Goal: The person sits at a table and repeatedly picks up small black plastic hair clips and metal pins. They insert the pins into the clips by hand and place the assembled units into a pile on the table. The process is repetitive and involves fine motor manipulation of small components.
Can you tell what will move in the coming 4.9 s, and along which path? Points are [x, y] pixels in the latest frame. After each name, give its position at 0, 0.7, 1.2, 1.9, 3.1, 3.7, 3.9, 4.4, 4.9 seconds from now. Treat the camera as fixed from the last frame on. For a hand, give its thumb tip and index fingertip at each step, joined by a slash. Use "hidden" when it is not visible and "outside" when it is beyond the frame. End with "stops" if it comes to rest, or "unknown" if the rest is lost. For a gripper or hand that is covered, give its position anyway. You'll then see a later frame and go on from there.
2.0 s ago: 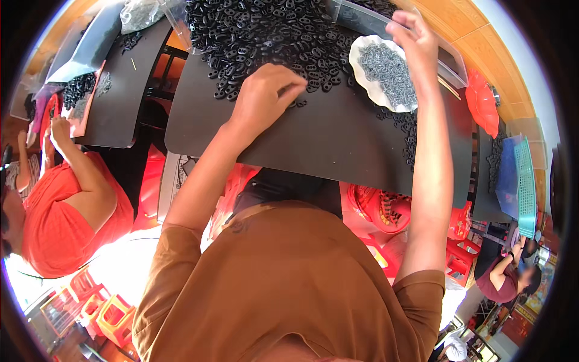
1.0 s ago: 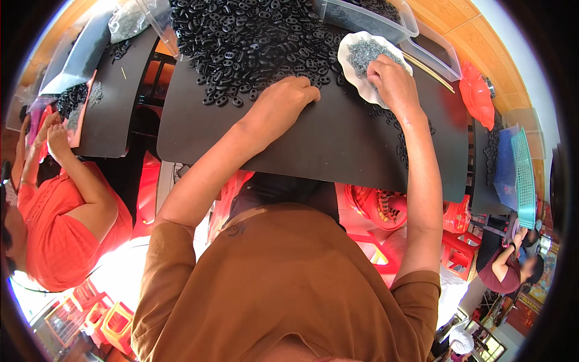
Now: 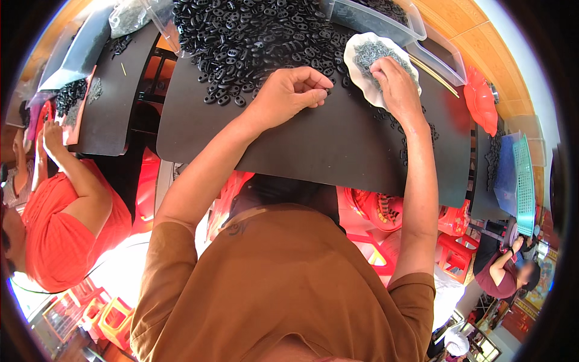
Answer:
small metal pin: hidden [381, 71] [380, 72] [382, 72] [391, 67] [365, 61] [369, 56] hidden hidden
left hand: [324, 93]/[327, 90] [372, 72]/[369, 69] [377, 77]/[373, 74] [379, 74]/[376, 74] [378, 73]/[377, 65] [363, 65]/[361, 64] [366, 58]/[366, 60] [371, 127]/[409, 114] [371, 132]/[412, 119]
right hand: [376, 73]/[377, 72] [385, 68]/[383, 64] [382, 71]/[379, 68] [384, 72]/[382, 68] [401, 68]/[399, 61] [372, 64]/[368, 60] [379, 55]/[372, 54] [406, 49]/[402, 50] [409, 51]/[406, 53]

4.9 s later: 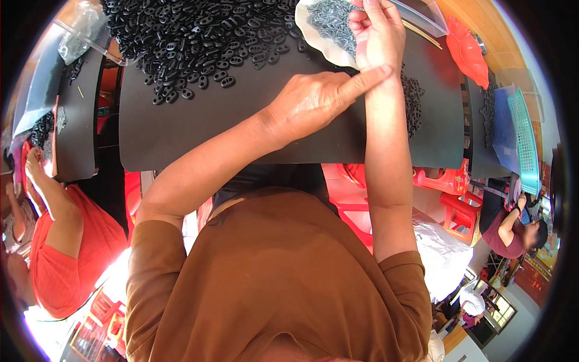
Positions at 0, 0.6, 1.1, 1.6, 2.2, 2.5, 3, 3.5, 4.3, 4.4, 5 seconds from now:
left hand: [341, 96]/[386, 74] [335, 106]/[392, 97] [353, 120]/[384, 83] [347, 114]/[381, 82] [349, 109]/[381, 78] [340, 118]/[386, 107] [343, 108]/[384, 78] [339, 115]/[387, 107] [297, 49]/[297, 35] [296, 50]/[295, 36] [294, 43]/[295, 37]
right hand: outside/[368, 2] [375, 0]/[371, 3] outside/[363, 2] [368, 1]/[364, 5] [366, 2]/[363, 4] [365, 0]/[360, 2] outside/[346, 3] outside/[346, 6] [314, 39]/[312, 35] [312, 38]/[310, 35] [304, 36]/[304, 32]

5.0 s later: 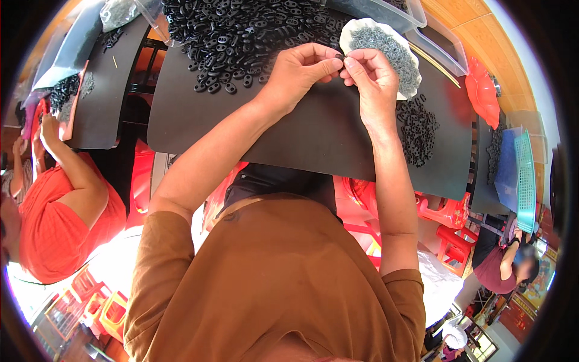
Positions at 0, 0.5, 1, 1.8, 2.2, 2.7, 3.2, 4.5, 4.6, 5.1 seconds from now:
black plastic hair clip piece: [341, 58] [340, 61] [340, 61] [339, 63] [339, 64] [339, 63] [342, 59] [318, 85] [318, 86] [314, 86]
black plastic hair clip piece: hidden hidden hidden hidden hidden hidden hidden [287, 89] [296, 89] [306, 79]
left hand: [337, 64]/[338, 58] [334, 61]/[336, 54] [335, 65]/[336, 55] [334, 68]/[334, 60] [334, 68]/[334, 62] [334, 67]/[334, 59] [338, 64]/[338, 57] [283, 93]/[290, 85] [289, 92]/[297, 83] [302, 81]/[305, 72]
right hand: [348, 59]/[348, 56] [349, 62]/[349, 58] [345, 64]/[350, 60] [345, 65]/[348, 62] [341, 67]/[344, 63] [342, 65]/[345, 63] [342, 62]/[344, 62] [320, 89]/[317, 82] stops

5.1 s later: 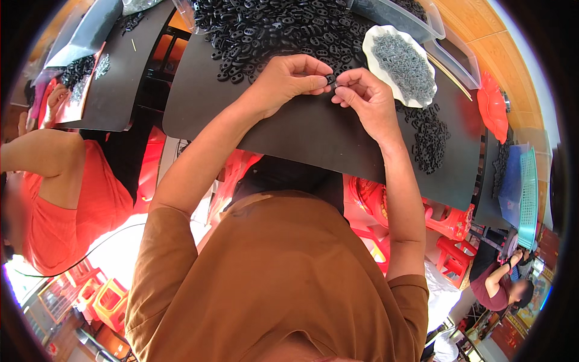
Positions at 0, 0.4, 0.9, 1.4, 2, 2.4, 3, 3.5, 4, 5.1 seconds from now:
black plastic hair clip piece: [336, 86] [334, 87] [335, 87] [335, 90] [334, 93] [334, 94] [334, 96] [332, 99] [331, 99] hidden
black plastic hair clip piece: [329, 79] [332, 81] [331, 85] [332, 89] [332, 91] [331, 91] [332, 95] [331, 98] [330, 98] hidden
left hand: [325, 80]/[328, 72] [325, 83]/[329, 74] [326, 89]/[329, 82] [325, 89]/[327, 86] [325, 90]/[329, 85] [325, 91]/[330, 83] [325, 94]/[329, 91] [324, 96]/[326, 94] [324, 96]/[326, 94] [327, 110]/[328, 105]
right hand: [338, 89]/[339, 83] [336, 90]/[340, 83] [332, 93]/[337, 85] [332, 98]/[337, 87] [336, 98]/[339, 87] [336, 98]/[338, 88] [336, 101]/[341, 95] [336, 101]/[340, 98] [338, 100]/[340, 100] [350, 70]/[352, 66]

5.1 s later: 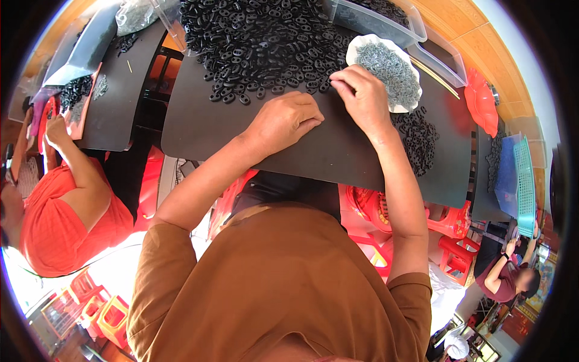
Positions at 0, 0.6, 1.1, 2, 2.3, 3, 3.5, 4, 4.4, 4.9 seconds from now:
black plastic hair clip piece: hidden [308, 103] hidden hidden hidden [327, 109] [330, 106] [334, 102] [336, 99] [328, 95]
left hand: [316, 123]/[316, 118] [306, 107]/[311, 98] [309, 98]/[312, 89] [303, 90]/[311, 81] [319, 88]/[321, 83] [321, 107]/[326, 101] [320, 108]/[328, 107] [322, 119]/[329, 116] [331, 101]/[335, 94] [325, 98]/[330, 92]
right hand: [335, 82]/[336, 78] [324, 87]/[323, 80] [336, 84]/[337, 80] [318, 92]/[319, 89] [328, 84]/[329, 81] [374, 73]/[372, 67] [373, 76]/[373, 73] [383, 74]/[385, 72] [386, 73]/[388, 71] [386, 74]/[389, 75]

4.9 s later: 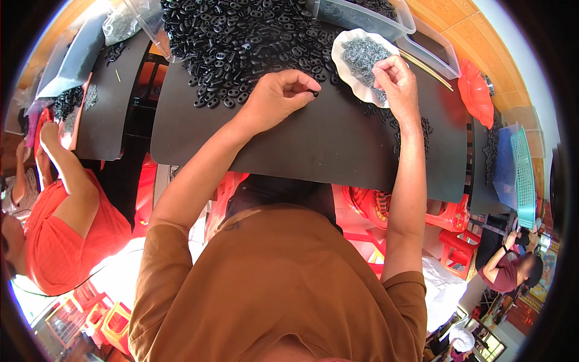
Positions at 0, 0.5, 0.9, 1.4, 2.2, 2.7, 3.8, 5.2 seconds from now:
black plastic hair clip piece: [314, 93] [318, 94] [319, 94] [318, 92] [317, 96] [318, 95] [320, 96] [314, 106]
small metal pin: [373, 71] [369, 71] [325, 91] [320, 89] [316, 94] [319, 94] hidden hidden
left hand: [311, 97]/[316, 90] [312, 96]/[314, 90] [312, 97]/[314, 92] [312, 95]/[311, 88] [312, 99]/[309, 93] [314, 97]/[310, 92] [315, 97]/[311, 94] [291, 100]/[295, 91]
right hand: [375, 69]/[378, 70] [372, 70]/[372, 68] [328, 91]/[329, 89] [326, 90]/[325, 88] [321, 97]/[323, 93] [324, 93]/[326, 90] [322, 92]/[326, 92] [322, 108]/[321, 102]

